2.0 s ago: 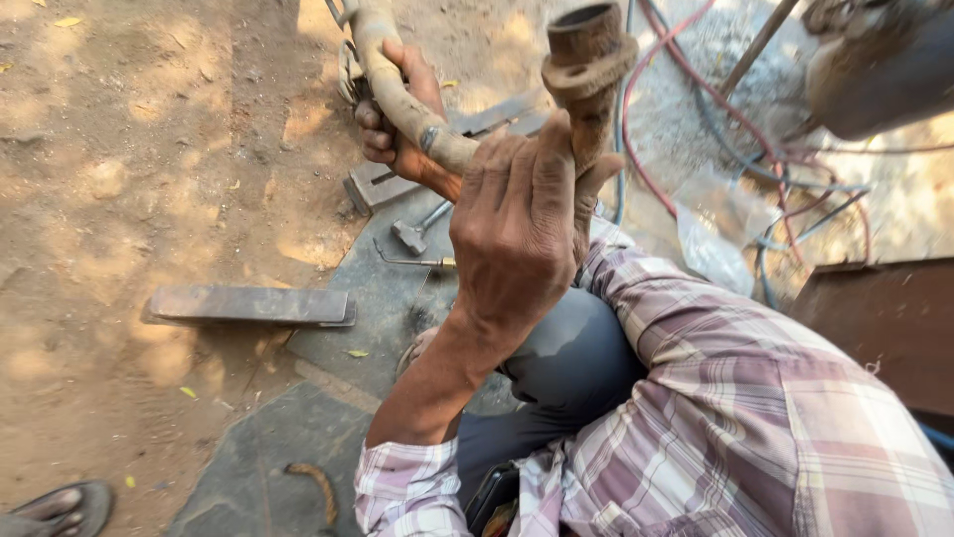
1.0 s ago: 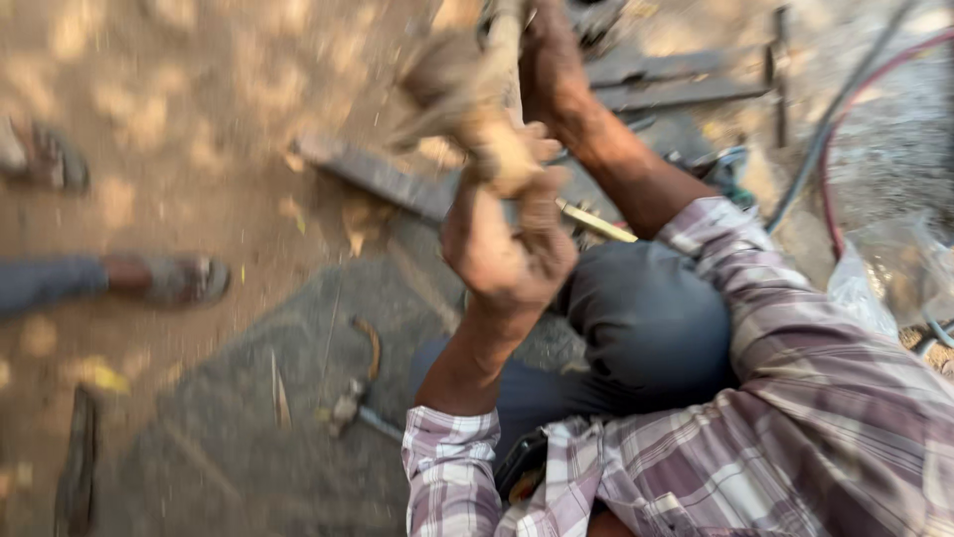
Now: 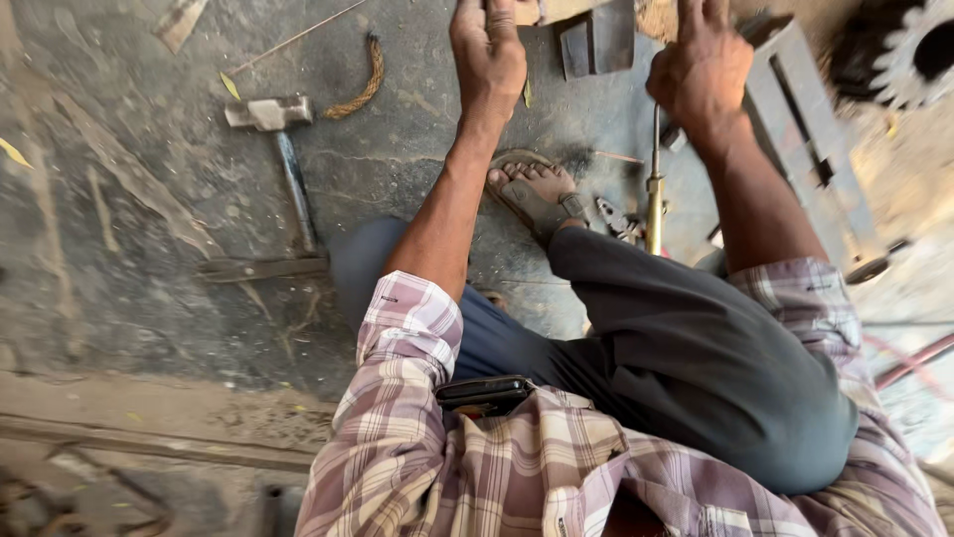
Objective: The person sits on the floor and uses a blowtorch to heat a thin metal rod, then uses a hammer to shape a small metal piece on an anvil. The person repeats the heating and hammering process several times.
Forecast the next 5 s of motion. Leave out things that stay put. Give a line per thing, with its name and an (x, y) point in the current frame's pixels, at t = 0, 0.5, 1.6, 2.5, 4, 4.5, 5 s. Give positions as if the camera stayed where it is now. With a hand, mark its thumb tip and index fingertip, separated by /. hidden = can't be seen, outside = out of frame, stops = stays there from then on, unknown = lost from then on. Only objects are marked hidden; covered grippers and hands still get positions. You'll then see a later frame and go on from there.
rusty motorcycle exhaust pipe: (574, 7) (653, 0) (549, 31) (952, 4) hidden hidden hidden
left hand: outside (522, 1)/outside (514, 4)/(502, 11) (514, 26)/outside unknown
right hand: (680, 58)/outside (628, 232)/(614, 155) (607, 427)/(580, 362) (593, 450)/(568, 380) (623, 458)/(608, 392) (613, 173)/(603, 160) (656, 127)/(644, 118)

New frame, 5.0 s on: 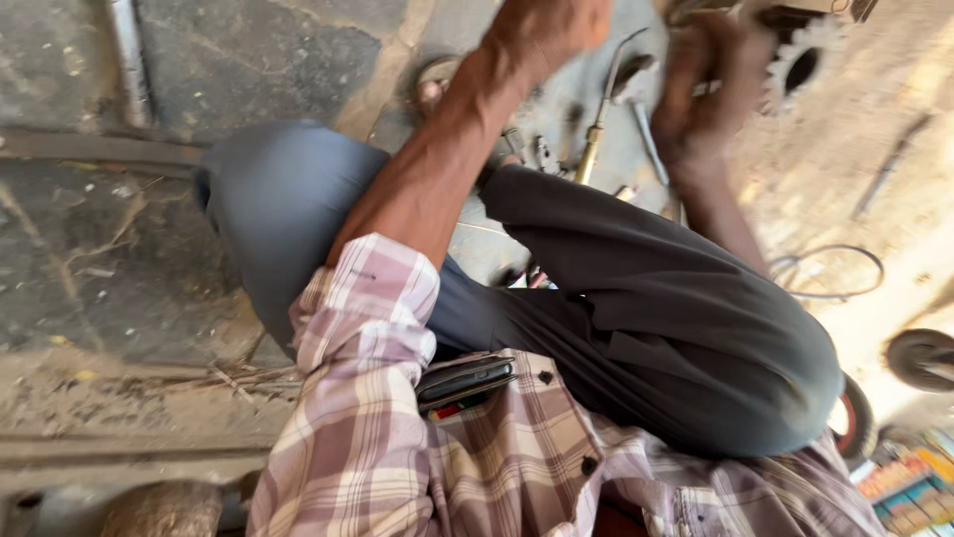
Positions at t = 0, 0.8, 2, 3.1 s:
rusty motorcycle exhaust pipe: hidden outside outside (840, 444)
left hand: (601, 1)/(590, 21) outside (926, 361)/(952, 310) (810, 407)/(813, 408)
right hand: (697, 39)/(695, 23) outside outside (838, 475)/(833, 474)

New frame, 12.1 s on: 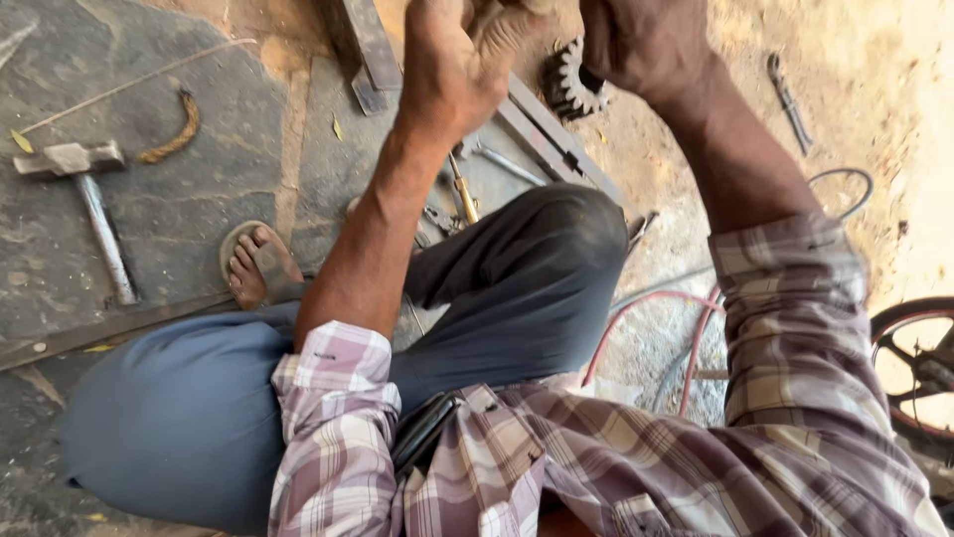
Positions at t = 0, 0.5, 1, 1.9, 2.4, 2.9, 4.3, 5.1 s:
rusty motorcycle exhaust pipe: (529, 6) hidden hidden hidden hidden outside (697, 37) (737, 7)

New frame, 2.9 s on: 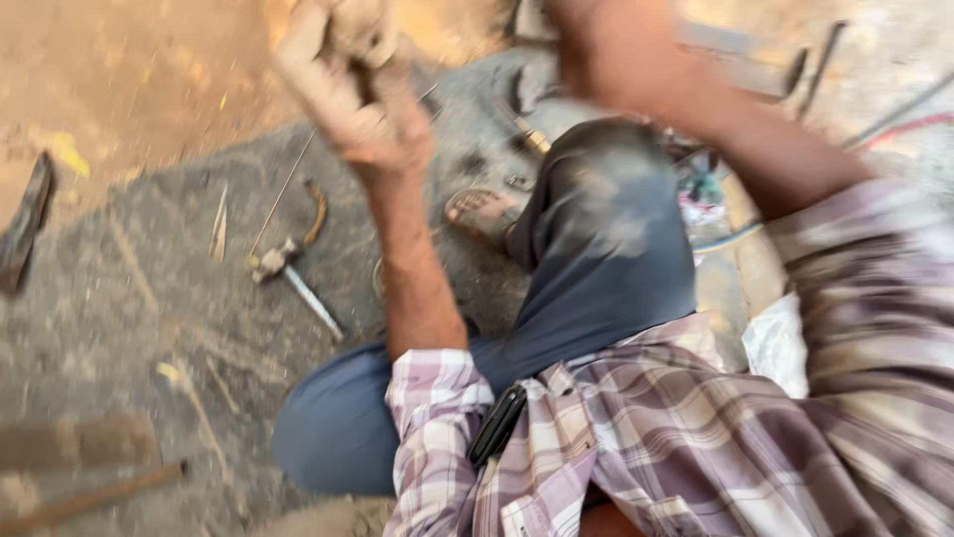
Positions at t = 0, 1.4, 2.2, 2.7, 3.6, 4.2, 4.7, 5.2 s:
rusty motorcycle exhaust pipe: (362, 33) outside outside outside outside outside hidden hidden
left hand: (394, 54)/(336, 12) (578, 44)/outside (587, 23)/outside (576, 26)/outside (542, 11)/outside (502, 23)/outside unknown
right hand: (568, 29)/(544, 17) outside outside outside outside outside (665, 86)/(657, 79) (596, 249)/(600, 250)

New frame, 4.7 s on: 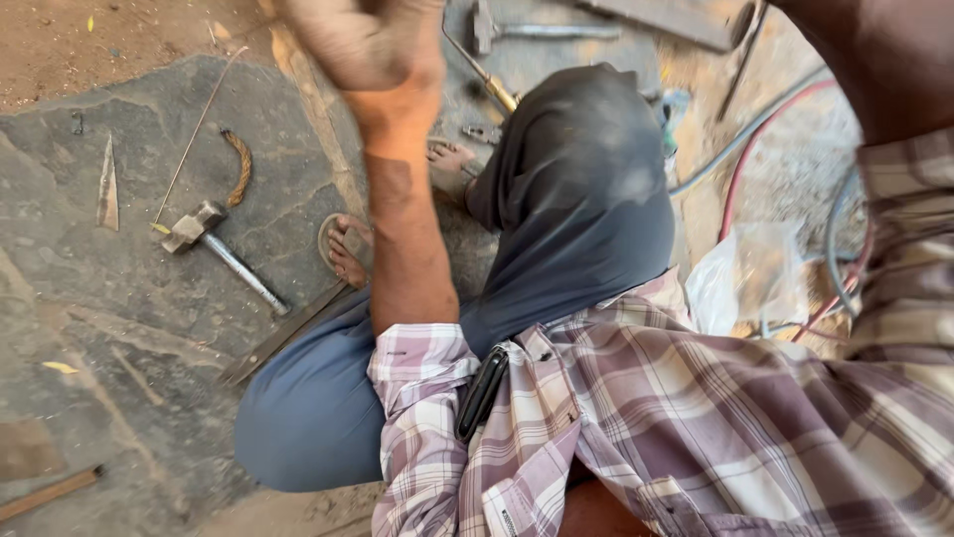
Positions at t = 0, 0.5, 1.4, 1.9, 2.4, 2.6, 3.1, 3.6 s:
brass gas blowtorch: (501, 94) (501, 94) (501, 94) (484, 71) (461, 40) (345, 62) (332, 106) outside
right hand: (663, 32)/(656, 23) (555, 208)/(559, 209) (544, 137)/(551, 118) (572, 118)/(575, 107) (464, 78)/(479, 76) (335, 103)/(360, 100) (313, 132)/(340, 132) (405, 0)/outside

